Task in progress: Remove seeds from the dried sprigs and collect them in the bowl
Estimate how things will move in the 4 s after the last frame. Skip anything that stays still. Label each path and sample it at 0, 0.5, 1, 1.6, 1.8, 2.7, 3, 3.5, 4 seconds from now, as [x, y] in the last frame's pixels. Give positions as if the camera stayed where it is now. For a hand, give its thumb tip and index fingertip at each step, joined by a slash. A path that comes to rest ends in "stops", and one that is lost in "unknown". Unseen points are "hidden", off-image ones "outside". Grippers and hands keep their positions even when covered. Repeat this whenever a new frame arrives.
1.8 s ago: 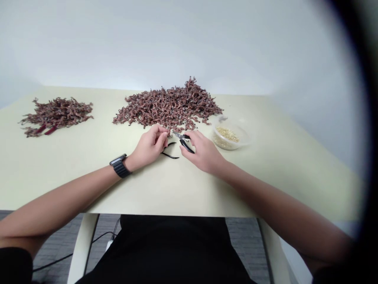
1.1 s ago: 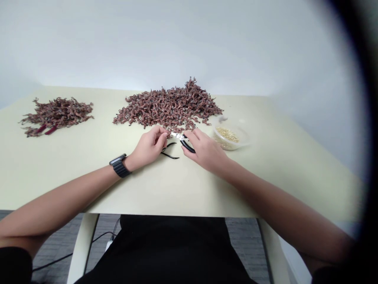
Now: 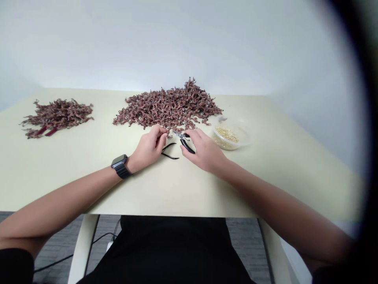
right hand: [184, 146]/[184, 135] [185, 146]/[183, 137] [183, 140]/[181, 146] [184, 146]/[184, 136] [184, 147]/[183, 136] [184, 146]/[183, 135] [185, 147]/[183, 136] [185, 150]/[181, 138] [184, 151]/[181, 140]

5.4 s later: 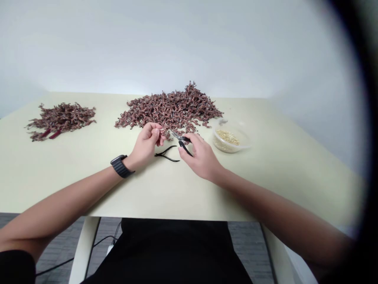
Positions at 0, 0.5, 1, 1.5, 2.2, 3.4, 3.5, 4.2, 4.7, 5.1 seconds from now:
small reddish-brown sprig: [164, 132] [168, 137] [167, 137] [167, 137] [168, 138] [170, 137] [169, 135] [170, 138] stops
left hand: [162, 129]/[163, 132] [169, 143]/[166, 141] [168, 144]/[166, 140] [168, 144]/[167, 140] [168, 143]/[167, 140] [170, 137]/[174, 134] [170, 136]/[173, 134] [171, 139]/[174, 139] [172, 140]/[175, 140] [172, 144]/[176, 139]
right hand: [181, 149]/[182, 140] [184, 150]/[181, 137] [183, 151]/[181, 138] [184, 151]/[181, 138] [184, 151]/[181, 139] [186, 145]/[181, 147] [184, 149]/[183, 140] [186, 149]/[182, 137] [186, 150]/[182, 138] [186, 149]/[180, 150]

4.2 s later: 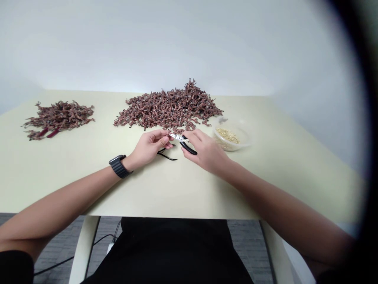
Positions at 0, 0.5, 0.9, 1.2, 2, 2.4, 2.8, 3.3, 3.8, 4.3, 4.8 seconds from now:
small reddish-brown sprig: [169, 136] [170, 136] [169, 139] [170, 138] [170, 138] [171, 139] [170, 139] [171, 144] [174, 145] [172, 141] [172, 142]
left hand: [171, 138]/[174, 137] [171, 138]/[174, 138] [171, 142]/[176, 137] [170, 139]/[175, 135] [171, 140]/[174, 136] [170, 142]/[173, 135] [171, 142]/[173, 136] [169, 146]/[175, 141] [173, 149]/[179, 151] [174, 144]/[175, 146] [174, 144]/[174, 147]
right hand: [186, 148]/[181, 136] [186, 148]/[182, 136] [185, 147]/[180, 148] [185, 145]/[180, 148] [185, 149]/[181, 137] [185, 151]/[181, 139] [186, 150]/[183, 137] [186, 156]/[182, 147] [188, 152]/[184, 155] [186, 152]/[183, 141] [186, 151]/[184, 142]

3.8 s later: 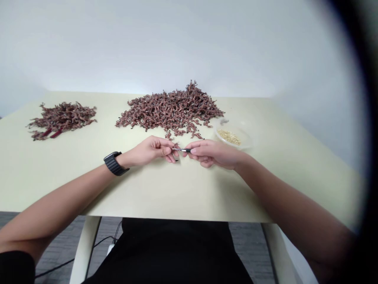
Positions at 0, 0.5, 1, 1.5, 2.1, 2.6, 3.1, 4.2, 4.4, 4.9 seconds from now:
left hand: [173, 151]/[180, 152] [174, 145]/[175, 147] [175, 145]/[175, 148] [172, 148]/[174, 144] [166, 149]/[178, 144] [167, 148]/[177, 139] [166, 142]/[174, 137] [108, 115]/[105, 116] [119, 129]/[113, 127] [123, 138]/[122, 136]
right hand: [189, 153]/[184, 156] [186, 154]/[184, 142] [187, 152]/[184, 143] [186, 155]/[183, 147] [187, 162]/[183, 153] [188, 160]/[184, 150] [188, 159]/[184, 148] stops

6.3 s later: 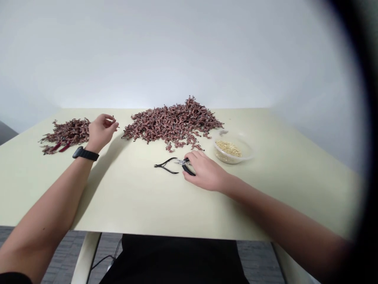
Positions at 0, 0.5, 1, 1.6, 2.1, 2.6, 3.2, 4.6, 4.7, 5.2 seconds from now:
small reddish-brown sprig: [113, 121] [105, 126] stops
small reddish-brown sprig: hidden hidden [156, 147] [158, 146] [166, 151] [168, 154] [168, 154] [186, 160] stops
left hand: [120, 124]/[116, 122] [160, 147]/[154, 147] [159, 144]/[155, 147] [158, 144]/[154, 143] [172, 157]/[167, 158] [176, 160]/[172, 158] [175, 162]/[171, 159] [192, 162]/[192, 160] [191, 162]/[192, 160] [187, 162]/[186, 162]
right hand: [185, 171]/[185, 162] [183, 170]/[182, 156] [225, 143]/[226, 147] [231, 139]/[229, 142] [225, 127]/[223, 129] [230, 139]/[230, 141] [221, 142]/[224, 138] [189, 164]/[196, 158] [188, 164]/[196, 158] [187, 165]/[191, 160]

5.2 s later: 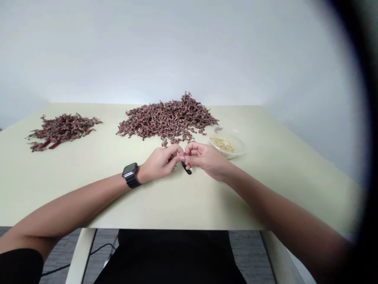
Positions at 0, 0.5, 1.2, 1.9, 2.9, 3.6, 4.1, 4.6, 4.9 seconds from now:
small reddish-brown sprig: [182, 155] [177, 146] [175, 160] [180, 150] stops
left hand: [182, 158]/[181, 158] [178, 145]/[173, 153] [183, 162]/[174, 168] [184, 154]/[184, 162] [184, 158]/[180, 162] [183, 160]/[179, 162] stops
right hand: [182, 161]/[187, 155] [184, 151]/[187, 155] [179, 168]/[175, 170] [182, 150]/[181, 150] [186, 151]/[188, 156] [186, 154]/[191, 160] [187, 152]/[188, 156] stops

